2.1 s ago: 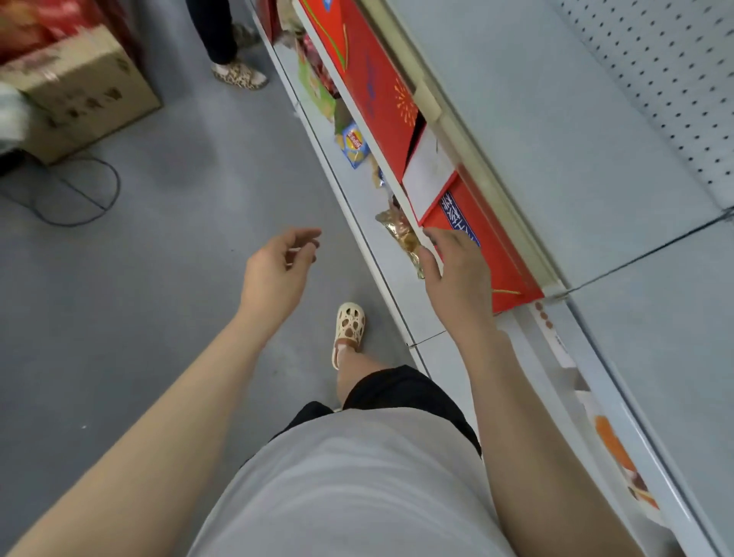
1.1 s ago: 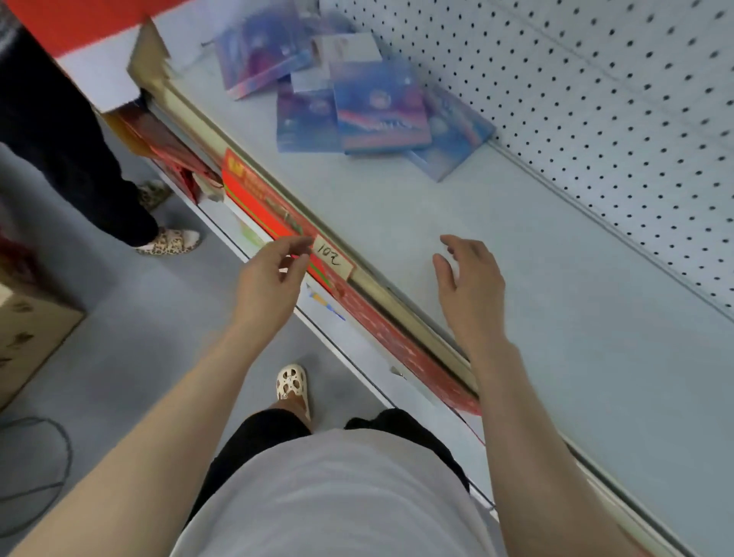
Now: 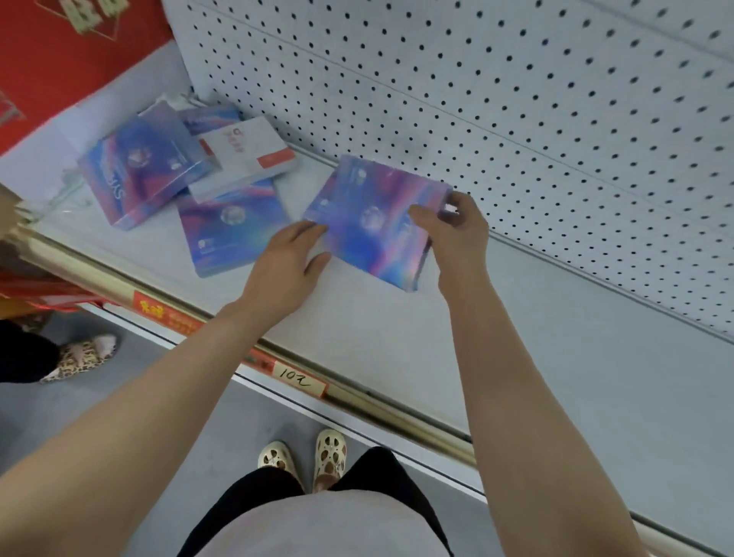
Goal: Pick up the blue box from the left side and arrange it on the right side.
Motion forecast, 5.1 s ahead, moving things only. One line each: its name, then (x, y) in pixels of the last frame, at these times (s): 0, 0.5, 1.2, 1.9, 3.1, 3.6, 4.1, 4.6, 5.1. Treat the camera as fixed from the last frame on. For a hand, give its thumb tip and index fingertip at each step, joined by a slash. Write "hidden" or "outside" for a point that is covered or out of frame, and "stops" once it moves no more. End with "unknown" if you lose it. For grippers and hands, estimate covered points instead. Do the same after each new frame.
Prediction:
blue holographic SYRINX box: (376, 221) (467, 244) (500, 289) outside outside outside outside outside outside
blue holographic SYRINX box: (325, 201) (366, 201) (384, 234) (529, 424) outside outside outside outside outside
left hand: (322, 255)/(319, 228) (365, 227)/(326, 190) (360, 223)/(359, 211) (507, 355)/(501, 378) outside outside outside outside outside
right hand: (413, 212)/(432, 204) (485, 242)/(506, 214) (531, 303)/(532, 318) outside outside outside outside outside outside

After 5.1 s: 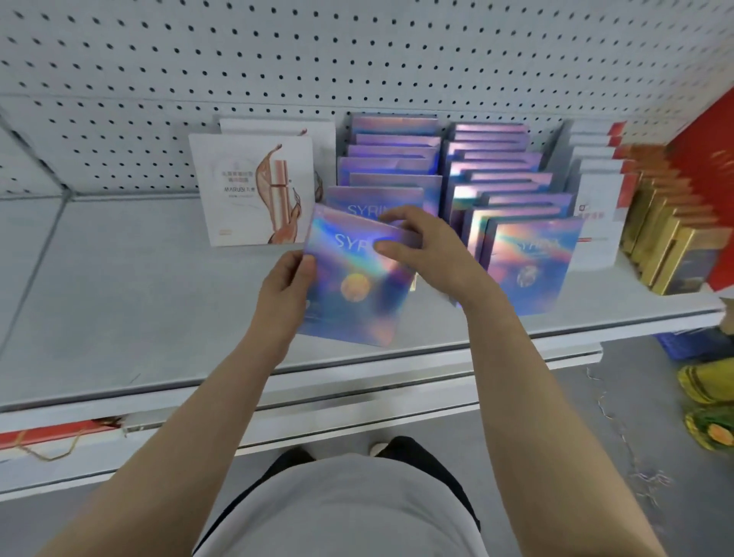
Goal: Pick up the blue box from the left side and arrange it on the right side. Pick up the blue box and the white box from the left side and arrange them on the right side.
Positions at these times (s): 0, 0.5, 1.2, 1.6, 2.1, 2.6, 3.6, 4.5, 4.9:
blue holographic SYRINX box: (357, 279) (389, 260) (387, 258) (380, 255) stops
left hand: (309, 258)/(321, 266) (367, 293)/(340, 258) (339, 298)/(330, 276) (183, 427)/(184, 403) outside outside outside outside outside
right hand: (376, 247)/(379, 223) (404, 258)/(403, 209) (394, 221)/(392, 195) (266, 339)/(253, 330) outside outside outside outside outside

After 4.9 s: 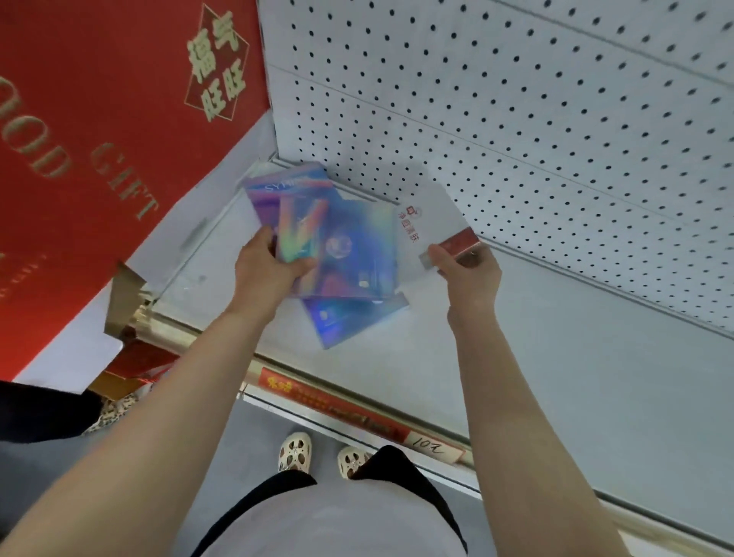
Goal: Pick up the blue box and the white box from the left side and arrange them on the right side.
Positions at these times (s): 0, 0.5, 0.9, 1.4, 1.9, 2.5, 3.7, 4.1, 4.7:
blue holographic SYRINX box: (338, 247) (393, 264) (419, 284) (605, 468) outside outside outside outside outside
white box with red corner: (434, 233) (479, 281) (525, 329) outside outside outside outside outside outside
left hand: (322, 260)/(293, 230) (353, 274)/(361, 213) (388, 263)/(382, 242) (595, 377)/(595, 388) outside outside outside outside outside
right hand: (431, 253)/(449, 249) (482, 297)/(509, 292) (551, 342)/(552, 361) outside outside outside outside outside outside

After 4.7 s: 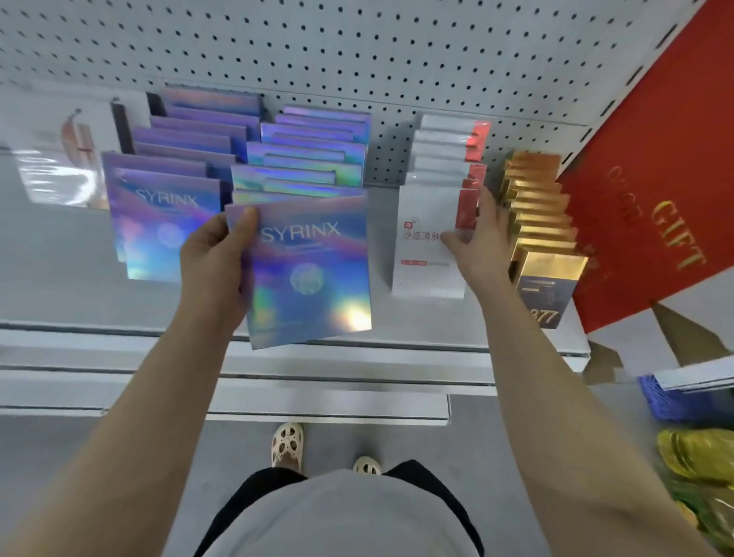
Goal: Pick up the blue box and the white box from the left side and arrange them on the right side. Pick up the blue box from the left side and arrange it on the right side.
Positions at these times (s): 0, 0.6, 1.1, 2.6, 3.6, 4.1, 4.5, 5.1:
blue holographic SYRINX box: (305, 272) (260, 310) (112, 247) (139, 245) stops
left hand: (254, 214)/(263, 221) (206, 258)/(213, 260) (68, 253)/(71, 234) outside outside outside outside outside
right hand: (446, 235)/(475, 190) (303, 219)/(298, 205) (149, 213)/(147, 193) outside/(6, 315) outside outside outside outside

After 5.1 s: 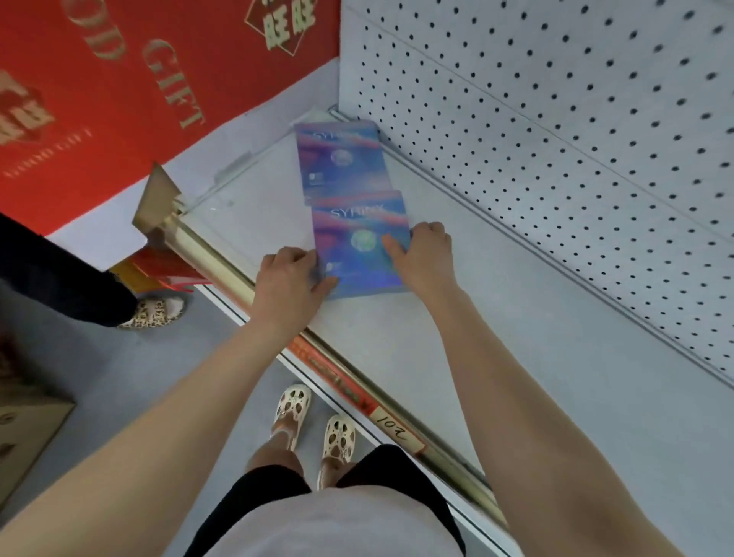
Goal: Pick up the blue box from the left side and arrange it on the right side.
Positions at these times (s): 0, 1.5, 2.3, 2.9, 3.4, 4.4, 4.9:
blue holographic SYRINX box: (362, 245) (474, 274) outside outside hidden hidden hidden
blue holographic SYRINX box: (342, 160) (383, 242) (552, 520) outside outside outside outside
left hand: (335, 279)/(312, 278) (352, 230)/(347, 224) (537, 449)/(530, 471) outside outside outside outside
right hand: (390, 237)/(414, 241) (516, 266)/(527, 267) outside outside unknown

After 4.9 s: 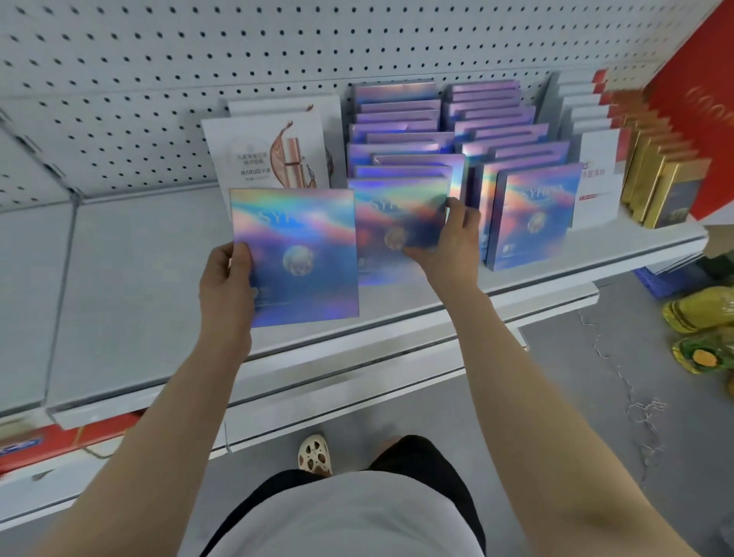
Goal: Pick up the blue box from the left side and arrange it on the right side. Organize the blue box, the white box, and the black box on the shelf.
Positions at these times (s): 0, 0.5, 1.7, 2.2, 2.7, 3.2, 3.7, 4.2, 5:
blue holographic SYRINX box: (397, 230) (445, 192) (445, 192) (445, 192) (445, 192) (445, 192) (445, 192) (445, 192) (493, 130)
blue holographic SYRINX box: (297, 256) (391, 257) (421, 229) (421, 229) (421, 229) (421, 229) (421, 229) (421, 229) (428, 210)
pair of white serum-print boxes: (273, 149) (273, 149) (273, 149) (274, 169) (192, 165) (175, 151) stops
left hand: (240, 247)/(253, 257) (339, 249)/(347, 249) (355, 264)/(341, 241) (251, 193)/(205, 162) (176, 187)/(133, 156) (167, 186)/(109, 143) (166, 181)/(114, 145) (239, 204)/(192, 173) (411, 218)/(366, 186)
right hand: (401, 247)/(444, 203) (411, 231)/(413, 200) (426, 163)/(429, 131) (290, 151)/(307, 94) (223, 153)/(212, 97) (223, 163)/(203, 98) (226, 166)/(202, 102) (291, 139)/(293, 81) (433, 214)/(427, 154)

